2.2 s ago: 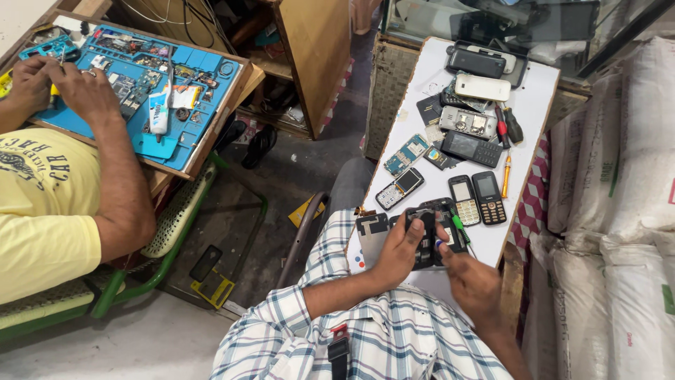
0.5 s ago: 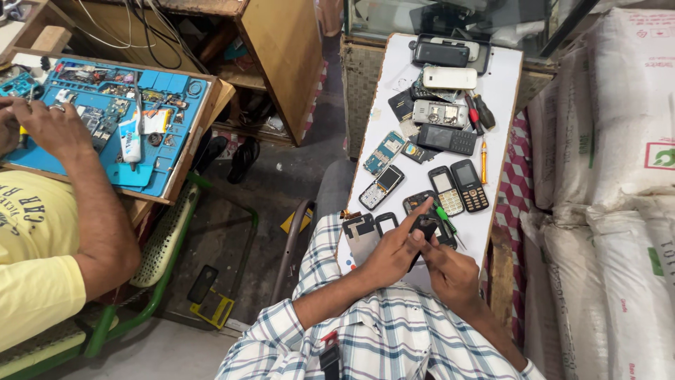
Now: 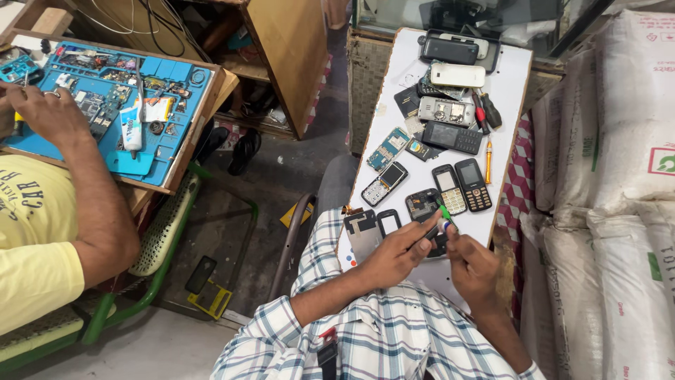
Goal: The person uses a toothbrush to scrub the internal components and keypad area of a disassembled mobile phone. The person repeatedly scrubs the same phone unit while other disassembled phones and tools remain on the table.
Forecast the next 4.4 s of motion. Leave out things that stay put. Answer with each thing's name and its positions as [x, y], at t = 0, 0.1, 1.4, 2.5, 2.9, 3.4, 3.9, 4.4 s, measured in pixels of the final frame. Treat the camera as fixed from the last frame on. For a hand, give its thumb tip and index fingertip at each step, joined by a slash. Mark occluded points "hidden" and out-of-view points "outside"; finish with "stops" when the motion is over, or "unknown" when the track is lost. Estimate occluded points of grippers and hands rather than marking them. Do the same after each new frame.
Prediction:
blue and white toothbrush: [448, 228] [437, 238] [426, 242] [441, 235] [435, 256] [450, 252] [449, 246] [439, 244]
left hand: [429, 243]/[437, 210] [424, 235]/[435, 210] [414, 236]/[434, 220] [421, 247]/[435, 216] [423, 255]/[437, 226] [427, 260]/[441, 230] [428, 265]/[435, 227] [428, 266]/[435, 226]
right hand: [449, 242]/[447, 228] [438, 250]/[431, 238] [443, 253]/[436, 236] [437, 252]/[437, 239] [440, 256]/[438, 247] [452, 260]/[451, 245] [451, 261]/[454, 239] [442, 260]/[443, 239]

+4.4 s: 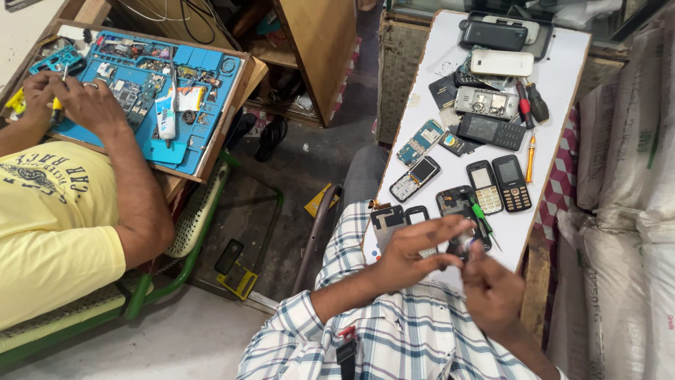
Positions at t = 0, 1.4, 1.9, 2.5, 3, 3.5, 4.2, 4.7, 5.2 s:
blue and white toothbrush: [470, 246] [470, 233] [470, 232] [470, 231] [454, 243] [468, 231] [463, 242] stops
left hand: [458, 270]/[468, 228] [454, 264]/[458, 219] [454, 264]/[458, 221] [455, 264]/[459, 223] [452, 254]/[452, 209] [452, 266]/[456, 222] [454, 266]/[459, 221] stops
right hand: [473, 263]/[475, 242] [462, 262]/[468, 234] [462, 262]/[468, 233] [464, 259]/[472, 230] [455, 266]/[459, 237] [463, 259]/[468, 231] [461, 265]/[466, 239] [465, 265]/[469, 241] [460, 266]/[463, 243]

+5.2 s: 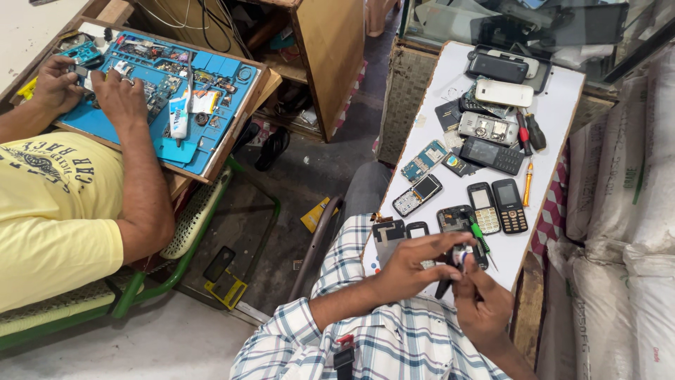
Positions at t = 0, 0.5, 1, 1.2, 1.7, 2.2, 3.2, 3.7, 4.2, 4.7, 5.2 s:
black disassembled phone housing: [448, 264] [448, 262] [441, 259] [444, 258] [436, 243] [440, 247] [455, 256] [453, 252] [454, 246] stops
blue and white toothbrush: [465, 258] [468, 246] [450, 257] [461, 246] [443, 257] [451, 251] [499, 245] [489, 244] [468, 244] [449, 252] [474, 244]
left hand: [456, 274]/[465, 231] [453, 271]/[459, 230] [448, 263]/[453, 219] [447, 266]/[451, 224] [440, 258]/[441, 217] [441, 270]/[437, 220] [444, 258]/[463, 244] [450, 260]/[464, 233] [450, 259]/[460, 229] [450, 260]/[458, 239] [447, 258]/[458, 237]
right hand: [459, 277]/[465, 255] [462, 271]/[468, 245] [450, 279]/[453, 255] [455, 273]/[460, 246] [444, 277]/[446, 250] [449, 275]/[454, 247] [476, 264]/[504, 234] [476, 262]/[484, 237] [466, 266]/[473, 241] [458, 269]/[458, 264] [468, 264]/[474, 239]

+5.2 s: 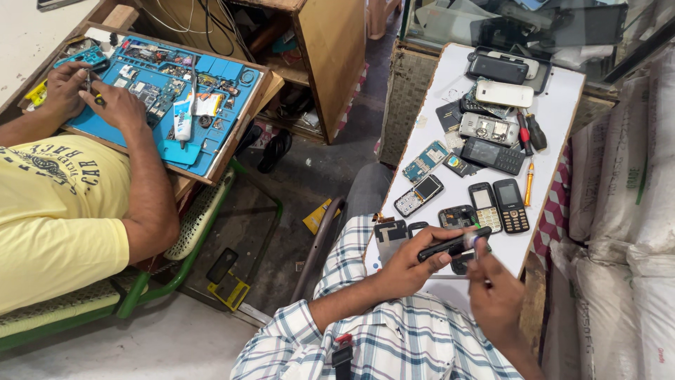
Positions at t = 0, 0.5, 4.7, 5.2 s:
left hand: [449, 257]/[459, 236] [452, 259]/[464, 229] [430, 240]/[452, 238] [428, 238]/[449, 237]

